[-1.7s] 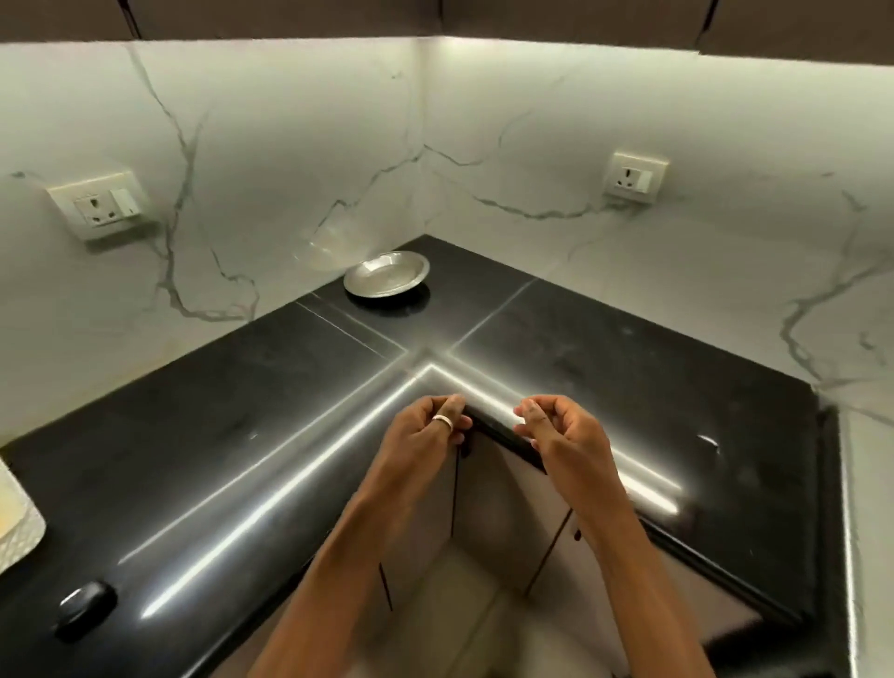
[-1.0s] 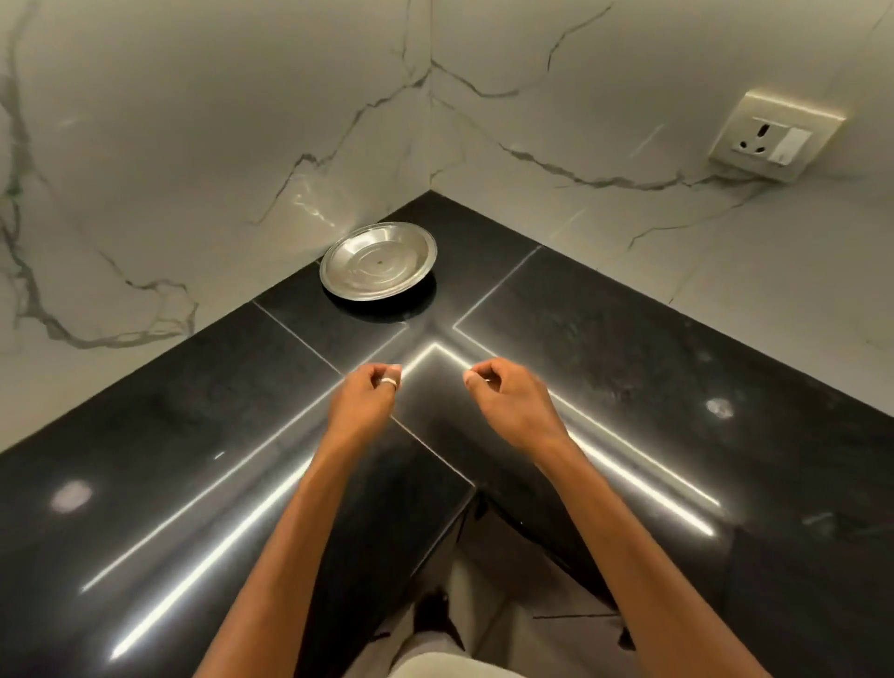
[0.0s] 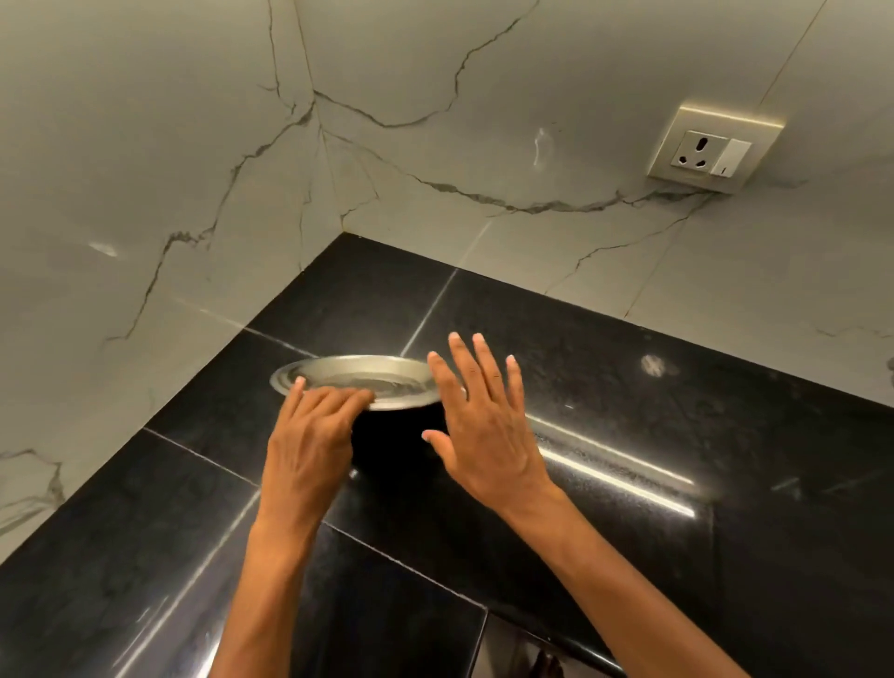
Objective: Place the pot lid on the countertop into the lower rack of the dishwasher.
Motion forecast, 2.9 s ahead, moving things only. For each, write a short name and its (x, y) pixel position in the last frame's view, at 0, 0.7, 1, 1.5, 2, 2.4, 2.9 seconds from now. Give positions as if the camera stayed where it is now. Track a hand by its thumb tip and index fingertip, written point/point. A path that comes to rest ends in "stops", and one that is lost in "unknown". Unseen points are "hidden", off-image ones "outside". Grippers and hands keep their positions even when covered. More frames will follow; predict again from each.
steel pot lid: (360, 380) (662, 479) outside outside outside outside outside
left hand: (339, 424)/(362, 394) (615, 508)/(616, 437) outside outside outside outside outside
right hand: (431, 439)/(438, 359) (688, 571)/(681, 518) outside outside outside outside outside

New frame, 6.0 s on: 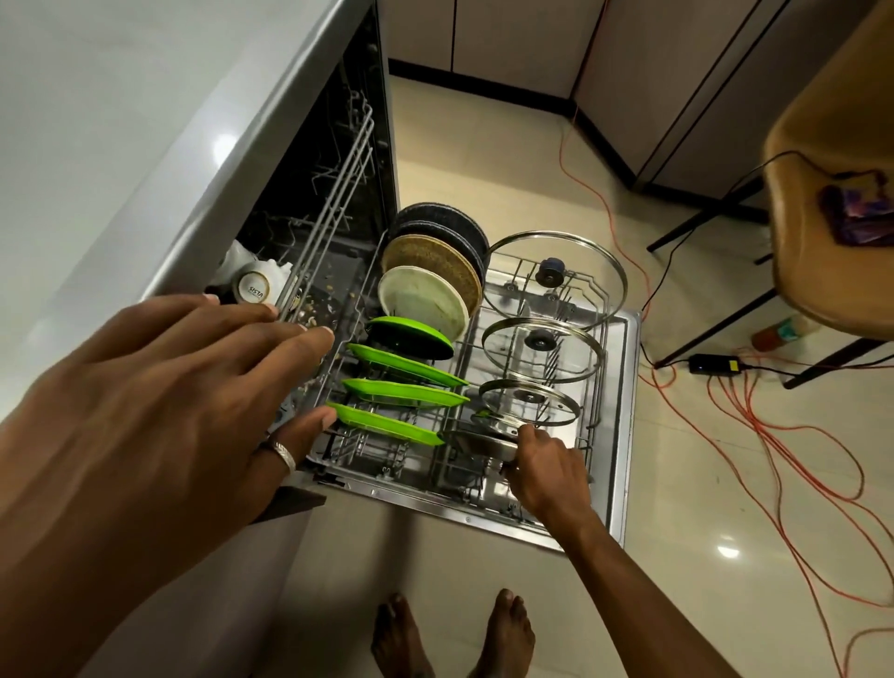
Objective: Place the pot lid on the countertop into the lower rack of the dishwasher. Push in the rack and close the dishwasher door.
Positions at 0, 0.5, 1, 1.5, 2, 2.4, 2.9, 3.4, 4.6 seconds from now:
steel pot lid: (494, 442) (494, 445) (526, 457) stops
wire dishwasher rack with plates and lids: (468, 377) (468, 377) (468, 377) (468, 377) (468, 377) (471, 366) (441, 364) (365, 339) (252, 312)
left hand: (323, 408)/(317, 336) (429, 509)/(418, 459) (540, 540)/(509, 516) (607, 500)/(569, 500) (648, 490)/(574, 493) (648, 421)/(606, 415) (609, 405)/(579, 405) (513, 377)/(477, 373) (385, 346)/(335, 329)
right hand: (511, 464)/(522, 443) (512, 448)/(532, 436) (592, 432)/(579, 430) (657, 439)/(643, 412) (642, 411)/(610, 366) (645, 394)/(605, 373) (613, 405)/(579, 376) (517, 371)/(487, 344) (381, 335)/(340, 311)

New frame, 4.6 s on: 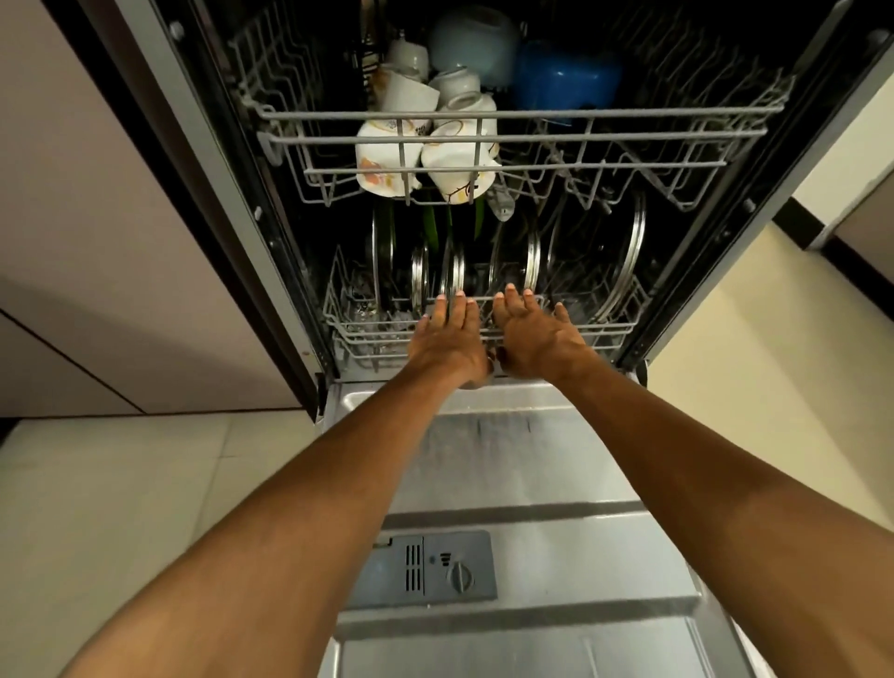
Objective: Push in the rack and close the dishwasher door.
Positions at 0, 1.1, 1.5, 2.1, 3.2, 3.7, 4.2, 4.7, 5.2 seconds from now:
silver dishwasher door: (510, 559) (518, 616) (519, 608) (530, 643) (630, 341) (590, 252) (551, 209) (532, 202) (527, 211)
left hand: (481, 362)/(471, 291) outside outside outside unknown
right hand: (493, 350)/(497, 289) outside outside outside (815, 326)/outside outside outside outside outside

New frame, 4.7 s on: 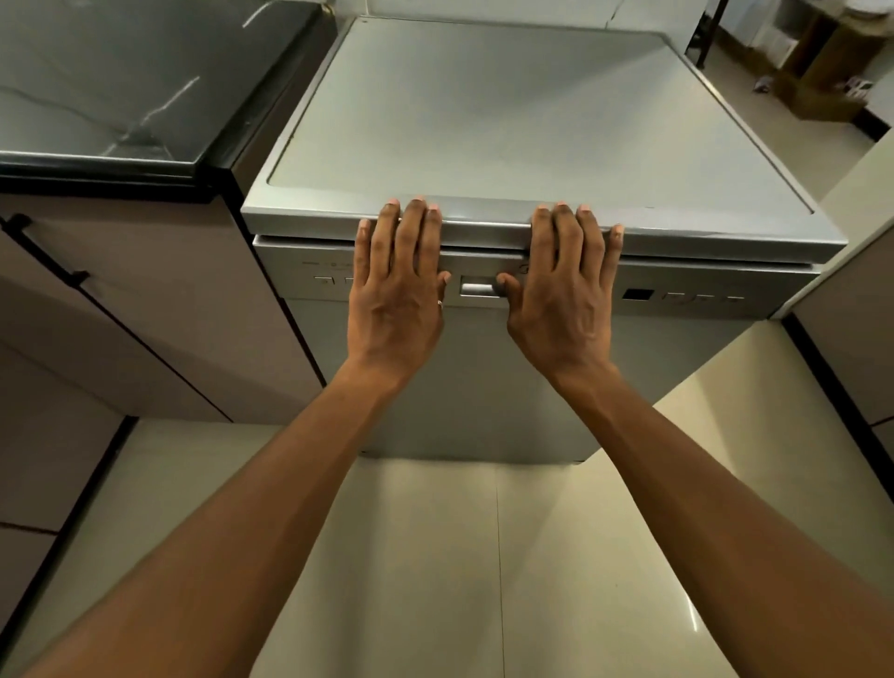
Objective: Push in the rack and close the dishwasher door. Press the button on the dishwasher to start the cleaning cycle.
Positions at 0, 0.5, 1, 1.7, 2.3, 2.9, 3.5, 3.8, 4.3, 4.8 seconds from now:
silver dishwasher door: (503, 356) (502, 355) (486, 366) stops
left hand: (438, 267)/(424, 205) (431, 262)/(425, 207) (412, 284)/(422, 204) (444, 262)/(424, 205) (438, 273)/(426, 215) (361, 345)/(315, 279) (347, 355)/(313, 277) (340, 347)/(295, 278) (321, 325)/(300, 275) (320, 321)/(299, 272)
right hand: (510, 269)/(551, 209) (514, 266)/(549, 215) (487, 277)/(545, 212) (461, 260)/(557, 211) (457, 274)/(552, 215) (441, 317)/(496, 266) (376, 367)/(382, 318) (339, 353)/(333, 295) (341, 334)/(328, 278) (345, 329)/(331, 274)

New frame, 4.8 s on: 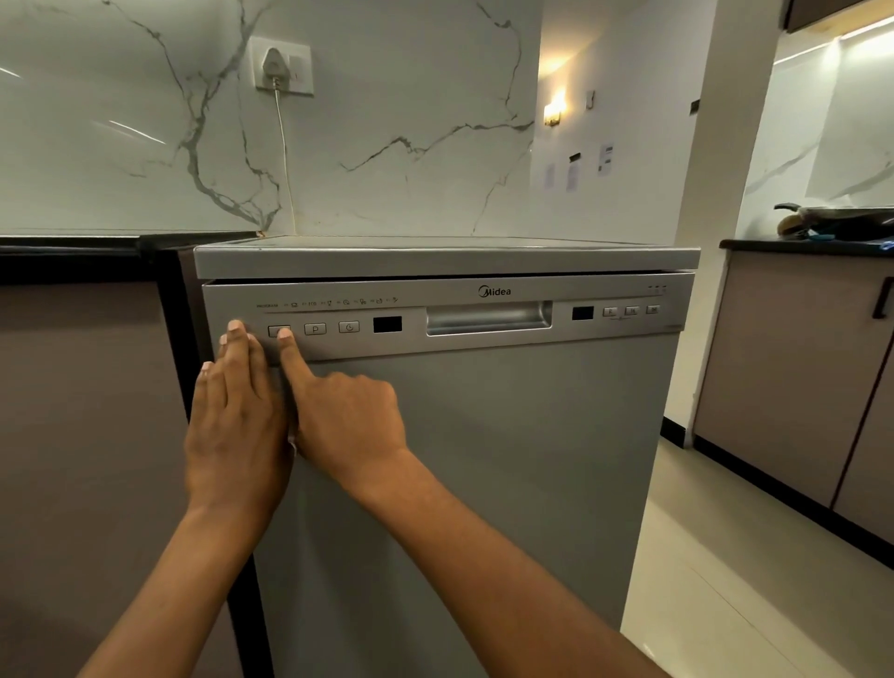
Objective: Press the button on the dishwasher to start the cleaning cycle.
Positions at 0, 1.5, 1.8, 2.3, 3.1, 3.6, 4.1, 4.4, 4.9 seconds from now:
left hand: (261, 416)/(244, 340) (296, 469)/(242, 345) (297, 468)/(240, 344) (296, 466)/(241, 344) (292, 460)/(238, 342) (298, 455)/(237, 336) stops
right hand: (300, 398)/(288, 322) (316, 415)/(321, 331) (312, 416)/(321, 332) (309, 402)/(320, 310) (298, 394)/(318, 310) (306, 384)/(317, 310) (336, 385)/(330, 342) (344, 384)/(332, 321) (379, 402)/(379, 333)

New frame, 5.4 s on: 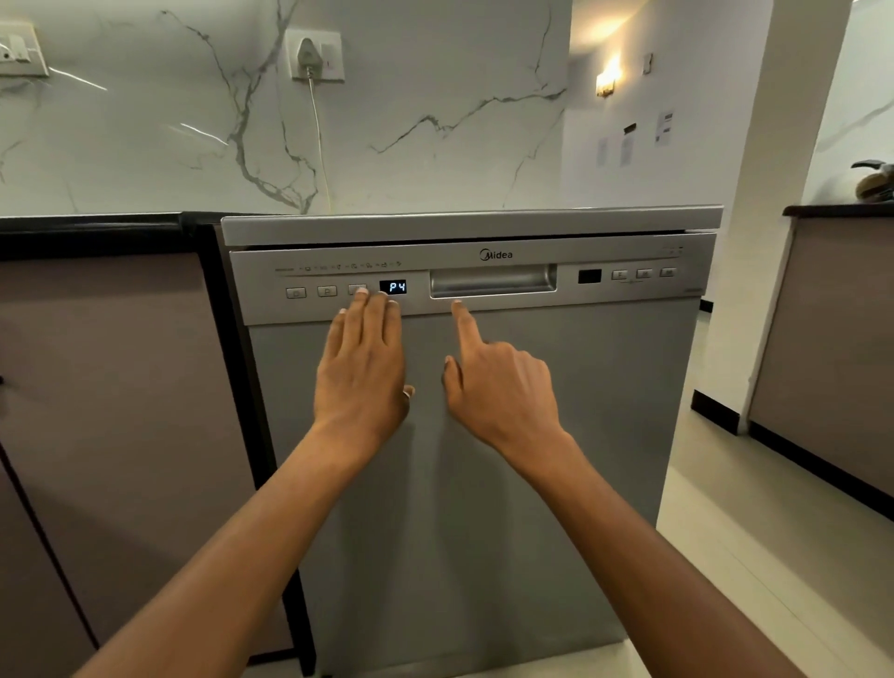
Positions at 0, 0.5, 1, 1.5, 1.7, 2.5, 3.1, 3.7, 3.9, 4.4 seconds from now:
left hand: (412, 384)/(387, 294) (493, 377)/(490, 287) (488, 373)/(487, 287) (490, 380)/(488, 286) (492, 385)/(489, 287) (491, 381)/(489, 288) (493, 375)/(489, 286) (491, 373)/(489, 287) stops
right hand: (453, 353)/(463, 292) (534, 344)/(553, 285) (619, 323)/(670, 275) (630, 315)/(681, 270) (637, 316)/(682, 270) (642, 313)/(676, 269) (641, 310)/(673, 272) (642, 308)/(672, 273) (648, 302)/(676, 266) (643, 309)/(679, 262)

